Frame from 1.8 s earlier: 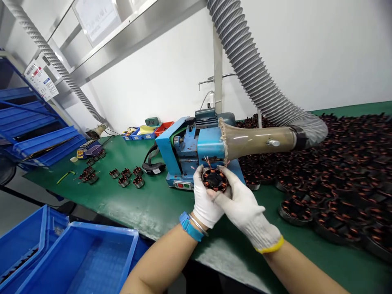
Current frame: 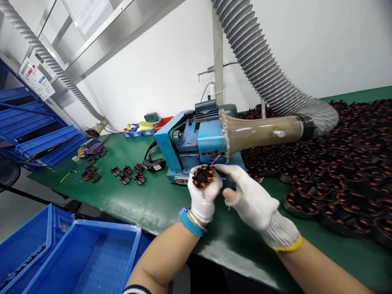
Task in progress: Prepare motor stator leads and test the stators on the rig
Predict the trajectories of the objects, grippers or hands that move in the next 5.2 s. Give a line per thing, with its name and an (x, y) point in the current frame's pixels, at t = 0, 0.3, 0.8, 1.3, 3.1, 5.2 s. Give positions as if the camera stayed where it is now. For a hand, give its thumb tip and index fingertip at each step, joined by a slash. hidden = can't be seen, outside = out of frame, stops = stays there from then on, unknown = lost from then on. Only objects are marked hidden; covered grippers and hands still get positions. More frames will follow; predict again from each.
black motor stator with copper windings: (203, 176) (200, 176) (213, 172) (215, 179) (238, 214) hidden
left hand: (211, 175)/(210, 176) (190, 168)/(203, 169) (228, 178)/(207, 164) (235, 186)/(209, 168) (191, 191)/(162, 169) unknown
right hand: (217, 189)/(214, 167) (214, 178)/(212, 167) (206, 179)/(209, 161) (226, 185)/(214, 166) unknown

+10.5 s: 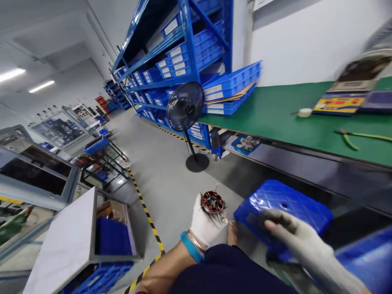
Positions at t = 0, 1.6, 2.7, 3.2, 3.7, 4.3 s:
black motor stator with copper windings: (213, 203) (255, 94) (279, 80) (278, 77) (292, 81) (298, 79)
left hand: (202, 191)/(218, 200) (252, 94)/(259, 93) (275, 83)/(281, 82) (275, 78)/(281, 76) (290, 75)/(301, 78) (299, 74)/(308, 78)

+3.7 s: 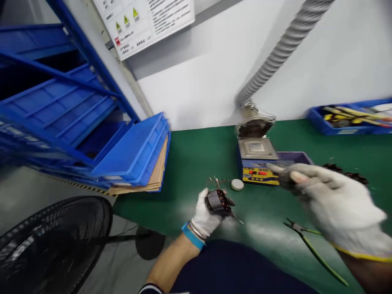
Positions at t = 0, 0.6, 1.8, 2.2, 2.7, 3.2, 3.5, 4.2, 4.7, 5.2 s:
black motor stator with copper windings: (218, 203) (230, 218) (281, 218) (270, 214) (255, 208) (232, 205) (228, 206) (227, 202) (223, 203) (223, 205)
left hand: (208, 188)/(226, 195) (224, 198)/(243, 215) unknown

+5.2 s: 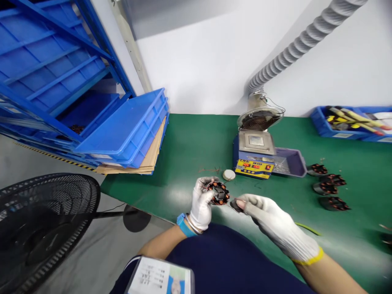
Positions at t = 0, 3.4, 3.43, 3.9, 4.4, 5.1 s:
black motor stator with copper windings: (217, 194) (231, 187) (231, 187) (236, 195) (239, 195) (244, 201)
right hand: (233, 202)/(239, 212) (226, 197)/(233, 177) (227, 198)/(232, 177) (226, 205)/(229, 184) unknown

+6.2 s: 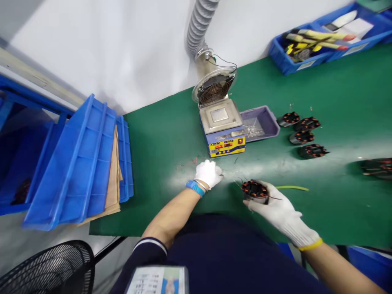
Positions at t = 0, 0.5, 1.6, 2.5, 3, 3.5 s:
black motor stator with copper windings: (255, 192) (251, 188) (241, 181) (235, 162) hidden hidden
small round white lid: (212, 167) (217, 169) (190, 189) stops
small round flux tin: (213, 170) (219, 171) (221, 177) stops
left hand: (223, 176)/(214, 169) (223, 176)/(215, 167) (194, 199)/(178, 187) (192, 198)/(179, 186) stops
right hand: (244, 198)/(251, 183) (241, 195)/(248, 179) (234, 187)/(236, 171) (231, 165)/(230, 153) unknown

